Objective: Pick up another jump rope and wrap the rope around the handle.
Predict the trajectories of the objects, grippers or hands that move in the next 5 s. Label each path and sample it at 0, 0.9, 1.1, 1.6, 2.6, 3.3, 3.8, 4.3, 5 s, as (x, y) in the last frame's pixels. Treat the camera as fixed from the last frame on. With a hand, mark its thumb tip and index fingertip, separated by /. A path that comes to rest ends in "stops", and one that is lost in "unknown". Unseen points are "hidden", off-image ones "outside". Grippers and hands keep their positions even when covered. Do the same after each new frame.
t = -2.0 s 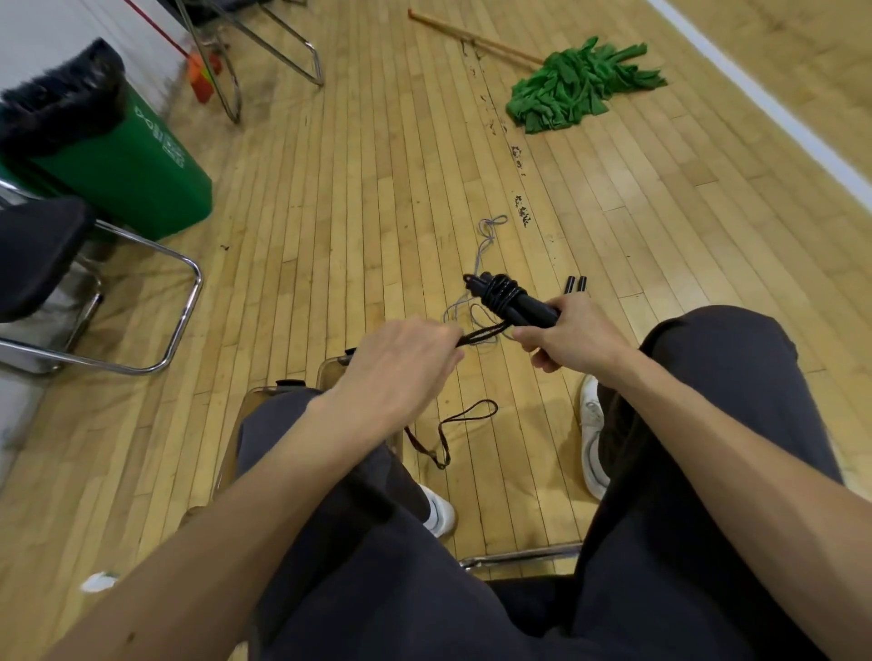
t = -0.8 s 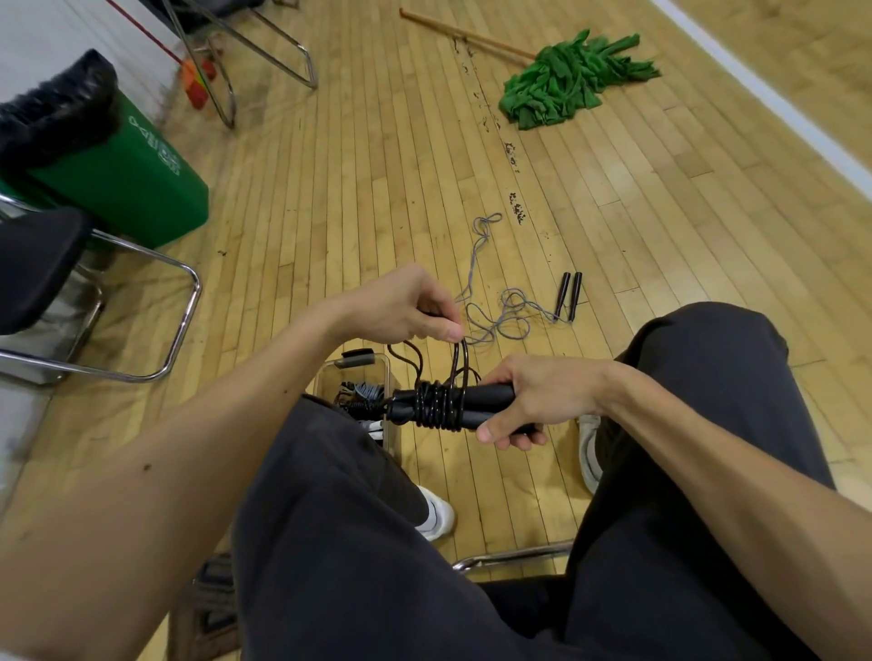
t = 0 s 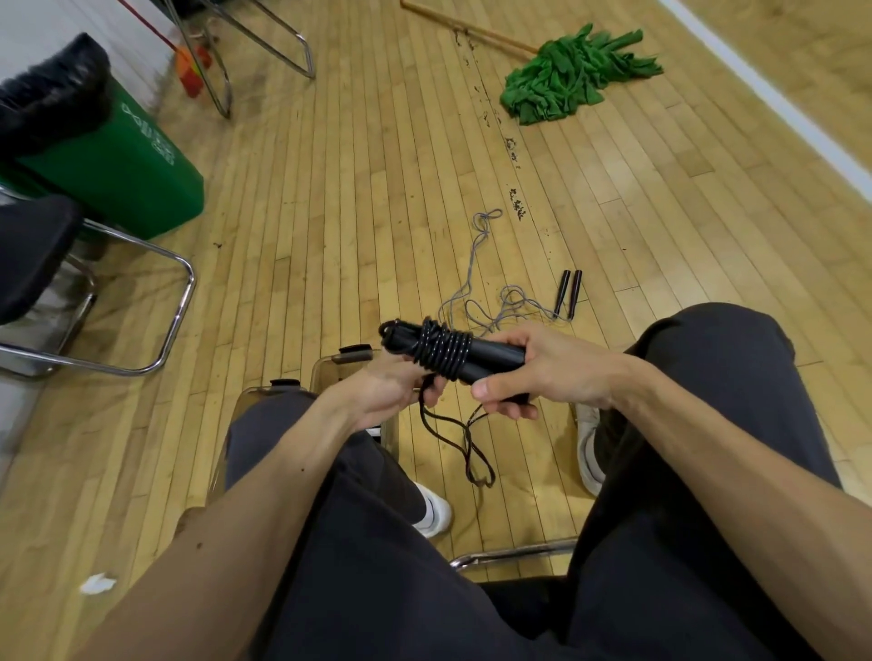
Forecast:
black jump rope with thick black handles: (452, 353) (501, 295) (497, 300) (483, 362) (454, 409) (450, 382) (454, 342) (488, 317) (497, 336)
left hand: (441, 365)/(453, 372) (455, 377)/(446, 400) (459, 352)/(447, 371) (486, 325)/(459, 324) (473, 352)/(467, 359) unknown
right hand: (468, 393)/(470, 386) (503, 324)/(512, 308) (501, 329)/(511, 313) (491, 391)/(501, 383) (477, 440)/(493, 436) (475, 428)/(486, 411) (473, 393)/(484, 376) (493, 352)/(502, 348) (484, 365)/(492, 363)

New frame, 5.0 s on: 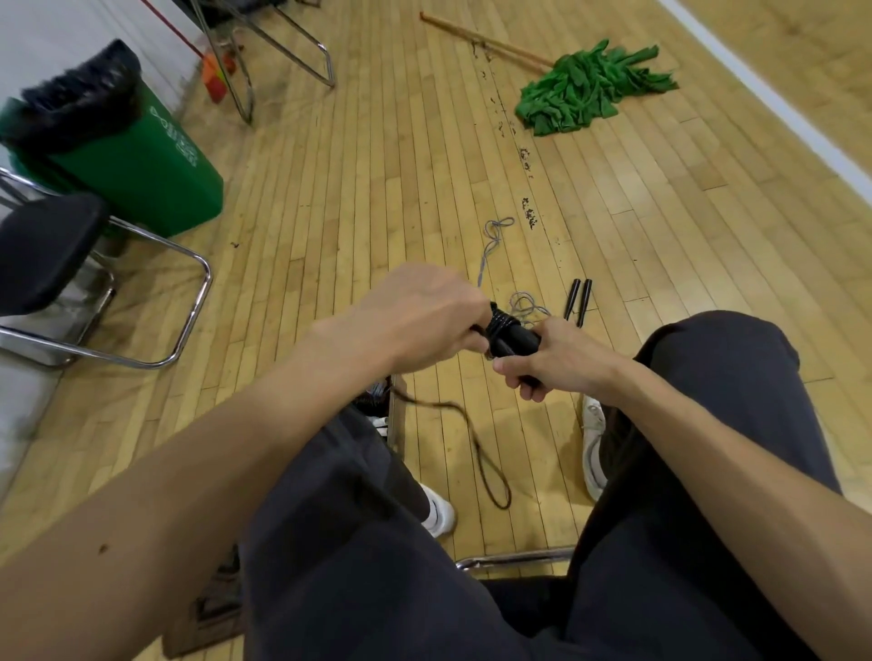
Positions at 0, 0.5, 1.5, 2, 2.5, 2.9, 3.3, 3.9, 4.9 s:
black jump rope with thick black handles: (505, 335) (473, 366) (464, 356) (501, 292) (497, 290) (496, 337) (467, 376) (466, 401) (516, 279)
left hand: (498, 334)/(479, 324) (520, 330)/(483, 279) (460, 370)/(449, 376) (470, 341)/(476, 378) (455, 341)/(434, 341) (488, 325)/(472, 314) (508, 337)/(493, 306) (520, 359)/(492, 343) (481, 311)/(475, 344)
right hand: (492, 364)/(500, 363) (480, 405)/(486, 405) (484, 403)/(485, 400) (492, 340)/(496, 337) (489, 330)/(494, 331) (475, 370)/(482, 367) (480, 420)/(489, 419) (492, 450)/(505, 440) (505, 335)/(510, 327)

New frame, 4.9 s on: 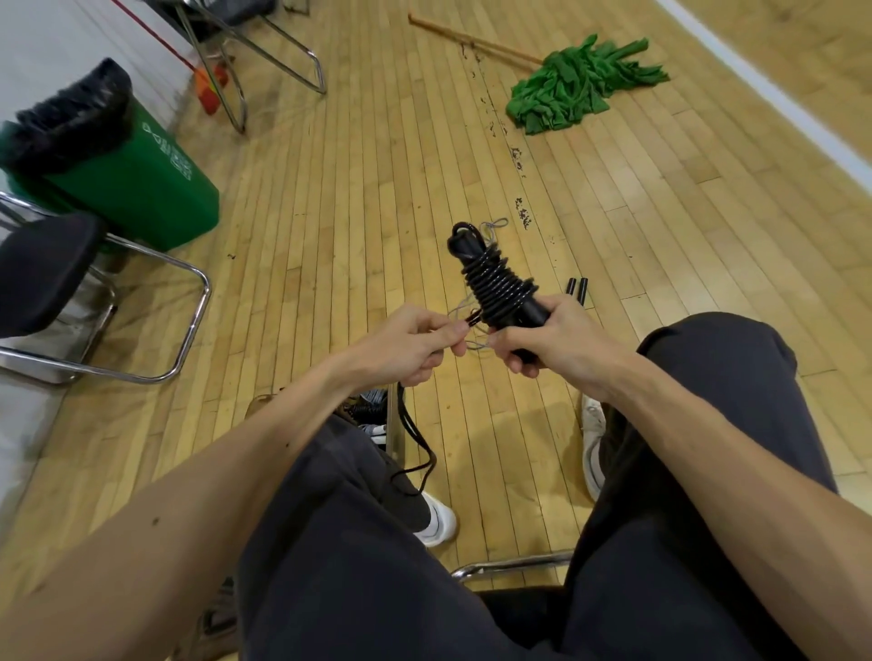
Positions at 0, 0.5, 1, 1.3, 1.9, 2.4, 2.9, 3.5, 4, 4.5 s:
black jump rope with thick black handles: (499, 289) (491, 303) (487, 372) (476, 403) (487, 399) (496, 307) (526, 276) (491, 358) (472, 424) (468, 440)
left hand: (465, 322)/(461, 355) (463, 344)/(439, 350) (488, 345)/(452, 332) (506, 371)/(478, 348) (518, 357)/(499, 373) (465, 333)/(468, 337) (468, 342)/(465, 375) (483, 333)/(451, 317) (501, 368)/(467, 331) (494, 381)/(464, 373)
right hand: (490, 345)/(494, 337) (494, 349)/(501, 335) (483, 407)/(490, 398) (487, 445)/(495, 438) (492, 462)/(494, 454) (481, 370)/(488, 368) (511, 328)/(515, 318) (487, 394)/(489, 382) (487, 465)/(492, 458) (486, 483)/(498, 473)

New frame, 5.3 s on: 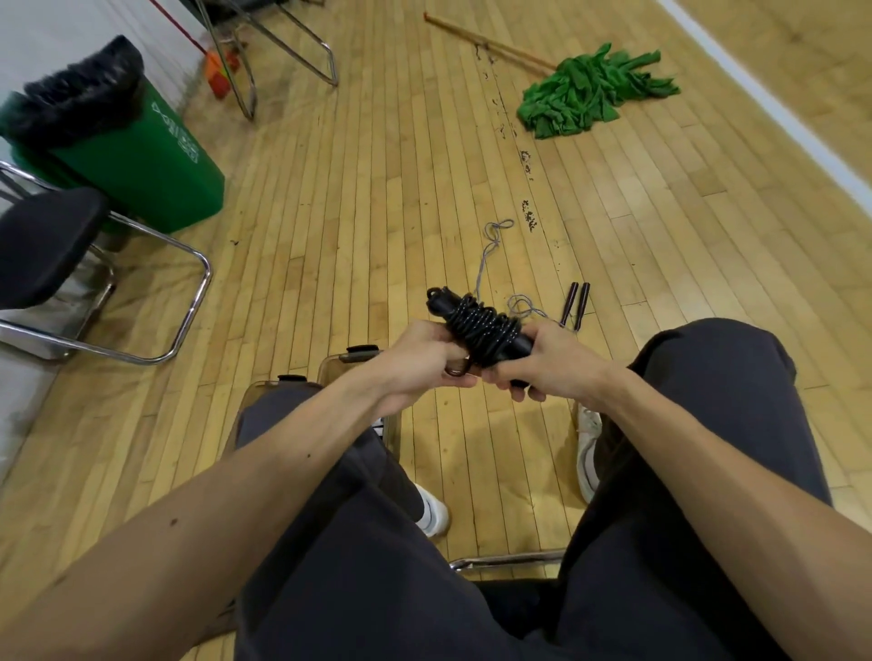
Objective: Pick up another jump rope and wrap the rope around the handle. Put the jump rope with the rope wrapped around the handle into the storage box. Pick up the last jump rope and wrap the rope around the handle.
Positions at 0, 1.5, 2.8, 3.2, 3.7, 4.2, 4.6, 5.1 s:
black jump rope with thick black handles: (482, 331) (252, 433) (284, 427) stops
gray jump rope with slim black handles: (575, 305) (575, 305) (575, 305) (575, 305) (570, 319) (543, 242) (473, 113) (429, 199)
left hand: (468, 356)/(487, 348) (231, 460)/(243, 463) (336, 270)/(336, 264) (535, 285)/(532, 288) (569, 331)/(560, 330) (557, 248)/(549, 260) (470, 139)/(484, 148) (433, 225)/(467, 224)
right hand: (486, 378)/(487, 367) (225, 464)/(250, 442) (364, 287)/(382, 296) (580, 293)/(572, 290) (571, 331)/(569, 323) (533, 236)/(541, 239) (449, 116)/(459, 130) (374, 206)/(419, 254)

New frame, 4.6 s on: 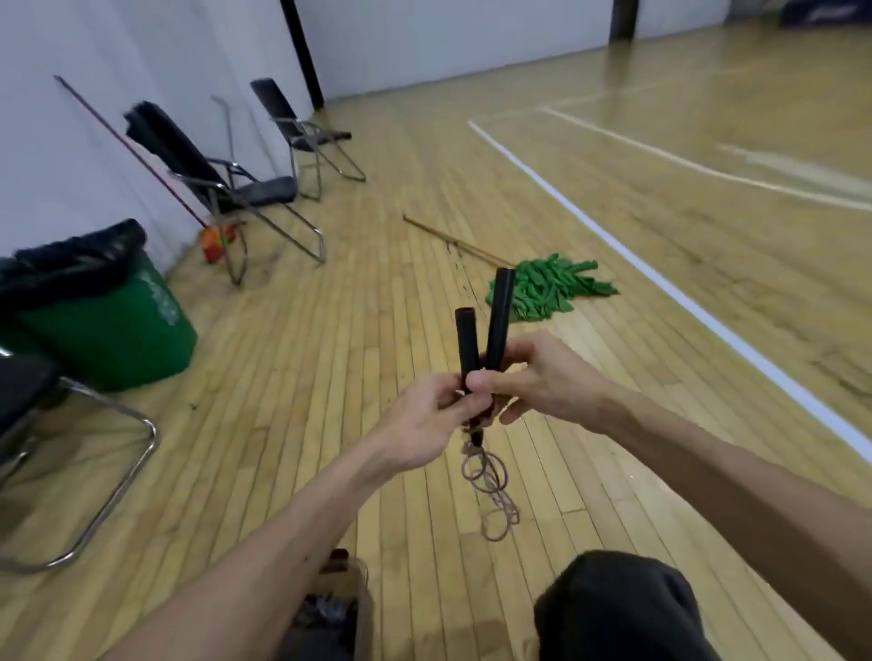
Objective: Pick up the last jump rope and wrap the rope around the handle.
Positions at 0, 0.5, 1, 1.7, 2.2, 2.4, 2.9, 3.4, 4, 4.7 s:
gray jump rope with slim black handles: (482, 363) (474, 534) (570, 628) (523, 552) (520, 585) (524, 586) (532, 549) (538, 539) (532, 607) (538, 657)
left hand: (485, 396)/(496, 400) (497, 607)/(530, 585) (596, 645)/outside (553, 572)/(535, 544) (550, 610)/(518, 589) (548, 584)/(526, 581) (467, 481)/(501, 499) (527, 532)/(535, 546) (527, 604)/(508, 587) outside/(548, 635)
right hand: (466, 378)/(472, 385) (440, 624)/(468, 619) (546, 657)/(507, 521) (547, 561)/(556, 539) (528, 600)/(532, 594) (527, 601)/(535, 604) (525, 564)/(561, 622) (536, 538)/(561, 602) (511, 619)/(556, 657) outside

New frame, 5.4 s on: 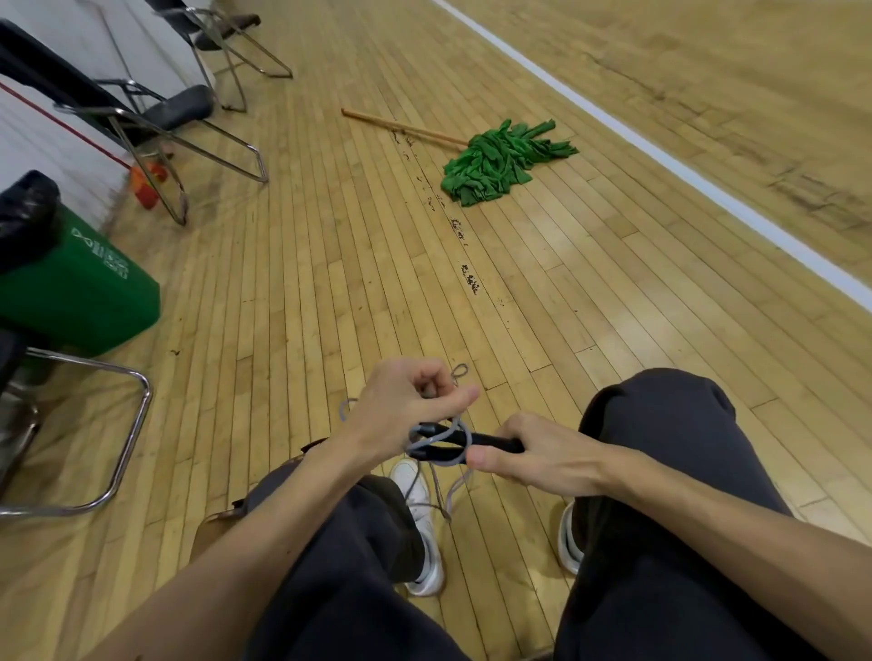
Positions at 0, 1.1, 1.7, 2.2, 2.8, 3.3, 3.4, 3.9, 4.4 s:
gray jump rope with slim black handles: (463, 443) (490, 358) (466, 383) (460, 435) (460, 442) (506, 367) (515, 352) (512, 345) (510, 346)
left hand: (481, 386)/(449, 410) (457, 389)/(447, 440) (454, 397)/(431, 397) (468, 411)/(448, 397) (489, 395)/(474, 395) (493, 360)/(496, 373) (494, 350)/(500, 365) (489, 360)/(502, 384) (459, 381)/(455, 413)
right hand: (457, 456)/(517, 461) (492, 346)/(524, 400) (468, 374)/(518, 414) (456, 428)/(519, 454) (462, 434)/(517, 463) (518, 343)/(513, 411) (527, 321)/(517, 403) (492, 391)/(522, 396) (500, 383)/(516, 392)

